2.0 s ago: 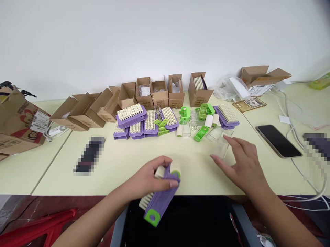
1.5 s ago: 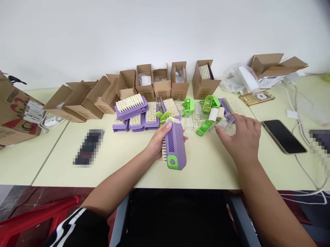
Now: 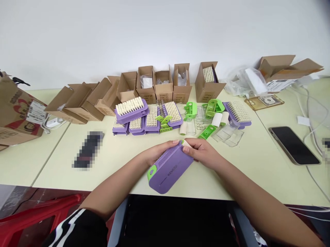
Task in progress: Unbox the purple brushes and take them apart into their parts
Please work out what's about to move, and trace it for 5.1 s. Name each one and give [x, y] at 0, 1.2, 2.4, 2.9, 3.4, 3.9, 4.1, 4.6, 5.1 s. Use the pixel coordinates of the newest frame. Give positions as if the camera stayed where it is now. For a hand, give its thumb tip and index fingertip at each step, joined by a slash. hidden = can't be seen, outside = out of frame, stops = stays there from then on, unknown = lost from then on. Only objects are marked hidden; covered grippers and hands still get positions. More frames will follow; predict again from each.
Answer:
purple brush body with cream bristles: [170, 169] [174, 162] [176, 164] [166, 171] [164, 167] [160, 165] [160, 163] [161, 169] [160, 170]
white lint roller: [186, 144] [187, 140] [184, 172] [178, 177] [171, 171] [168, 168] [168, 166] [165, 159] [166, 159]
left hand: [179, 140]/[182, 156] [180, 139]/[183, 142] [171, 171]/[176, 171] [165, 182]/[168, 174] [156, 176]/[160, 175] [155, 172]/[155, 178] [154, 170]/[153, 177] [154, 163]/[153, 170] [153, 165]/[151, 171]
right hand: [181, 149]/[184, 156] [184, 141]/[185, 148] [175, 177]/[179, 166] [170, 187]/[174, 170] [161, 184]/[168, 168] [159, 178]/[167, 166] [159, 175]/[167, 165] [159, 165]/[158, 158] [160, 166]/[154, 160]

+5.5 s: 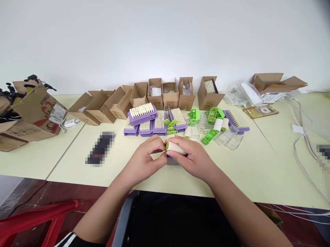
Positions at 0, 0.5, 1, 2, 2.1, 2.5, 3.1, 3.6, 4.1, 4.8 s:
purple brush body with cream bristles: [173, 160] [177, 153] [177, 152] [178, 162] [178, 162] [178, 163] [180, 131] [178, 133] stops
white lint roller: [176, 148] [206, 127] [207, 125] [189, 131] [189, 131] [183, 135] hidden hidden hidden hidden
flat green insert plate: hidden [177, 151] [177, 152] [180, 167] [181, 168] [181, 169] [189, 133] [189, 134] [189, 134] [191, 136]
left hand: [164, 154]/[164, 158] [174, 166]/[170, 144] [177, 165]/[165, 137] [178, 166]/[175, 150] [176, 165]/[175, 150] [176, 167]/[175, 150] [170, 133]/[175, 120] [171, 136]/[175, 122] [170, 136]/[174, 123] [166, 135]/[175, 124]
right hand: [169, 152]/[165, 147] [208, 124]/[207, 120] [204, 129]/[204, 124] [183, 141]/[181, 140] [184, 141]/[180, 139] [183, 143]/[179, 140] [202, 137]/[200, 129] [192, 143]/[189, 135] [192, 141]/[190, 134] [193, 136]/[188, 133]

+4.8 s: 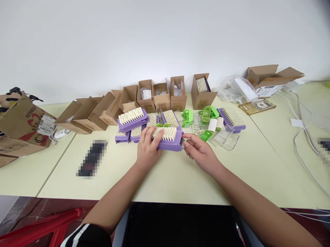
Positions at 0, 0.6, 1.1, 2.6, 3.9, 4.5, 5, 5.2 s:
purple brush body with cream bristles: [168, 138] [168, 137] [169, 140] [165, 136] [136, 130] [130, 129] [143, 134] [158, 147]
flat green insert plate: [183, 141] [180, 141] [181, 146] [191, 136] [192, 129] [161, 114] hidden hidden
left hand: [157, 141]/[164, 130] [157, 141]/[163, 128] [160, 142]/[164, 130] [157, 140]/[160, 128] [150, 137]/[136, 127] [143, 134]/[130, 125] [152, 141]/[137, 127] [161, 149]/[148, 135]
right hand: [184, 143]/[180, 138] [182, 150]/[178, 142] [184, 153]/[176, 149] [187, 145]/[192, 141] [188, 135]/[192, 125] [158, 117]/[161, 110] [160, 126]/[160, 117] [170, 137]/[165, 129]

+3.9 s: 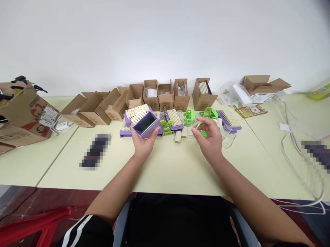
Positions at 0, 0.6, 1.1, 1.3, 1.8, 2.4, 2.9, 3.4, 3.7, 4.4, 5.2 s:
purple brush body with cream bristles: [144, 123] [139, 122] [151, 127] [166, 139] [164, 150] [176, 132] [168, 136] [169, 135] [168, 135] [168, 135] [149, 125]
flat green insert plate: [196, 124] [167, 111] hidden hidden hidden hidden hidden hidden hidden hidden hidden
green end cap: hidden hidden hidden hidden [185, 148] [190, 141] [178, 148] [181, 146] [179, 146] [180, 148] [190, 137]
left hand: [158, 130]/[144, 121] [152, 126]/[139, 119] [160, 134]/[145, 121] [168, 142]/[158, 127] unknown
right hand: [193, 130]/[197, 120] [164, 114]/[166, 108] [167, 121]/[167, 113] [178, 129]/[172, 124] [186, 139]/[170, 145] [183, 142]/[186, 127] [173, 151]/[174, 135] [177, 147]/[178, 134] [177, 147]/[176, 133] [178, 150]/[177, 136] [184, 146]/[185, 134]

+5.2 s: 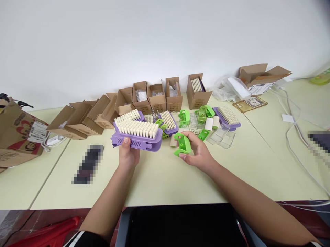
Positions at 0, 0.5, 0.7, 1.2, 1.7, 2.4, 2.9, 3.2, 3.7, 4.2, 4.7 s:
purple brush body with cream bristles: [138, 135] [141, 137] [146, 143] [152, 153] [157, 155] [159, 151] [156, 149] [132, 139] [93, 138] [106, 139] [106, 139]
green end cap: [183, 144] [176, 145] [176, 144] [196, 124] [193, 115] [186, 117] stops
left hand: [127, 138]/[129, 123] [125, 133]/[133, 124] [130, 134]/[140, 126] [143, 143]/[155, 129] [148, 146]/[158, 130] [154, 139]/[161, 132] [151, 137]/[155, 132] [122, 136]/[126, 128] [87, 133]/[89, 129] [100, 134]/[103, 134] [100, 134]/[102, 139]
right hand: [177, 156]/[178, 141] [170, 159]/[174, 134] [171, 157]/[174, 132] [187, 133]/[195, 115] [191, 122]/[191, 109] [196, 127]/[194, 116] [180, 153]/[174, 144] [185, 147]/[180, 139] [183, 147]/[178, 142] [183, 148]/[178, 144] [183, 148]/[178, 146]

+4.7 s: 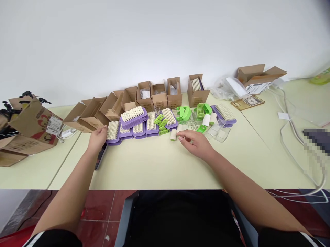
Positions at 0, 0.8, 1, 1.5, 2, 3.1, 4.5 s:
small cardboard box holding a brush: [197, 91] [197, 91] [197, 91] [193, 92] [193, 90] [163, 126] [180, 132]
left hand: [108, 127]/[109, 132] [183, 148]/[186, 143] [185, 150]/[186, 153] [183, 150]/[179, 157] [184, 152]/[179, 158] [154, 131]/[162, 123] [170, 137]/[169, 128]
right hand: [180, 138]/[176, 137] [188, 132]/[183, 131] [203, 110]/[198, 108] [188, 88]/[196, 88] [197, 86]/[197, 89] [182, 147]/[176, 138] [184, 135]/[183, 126]

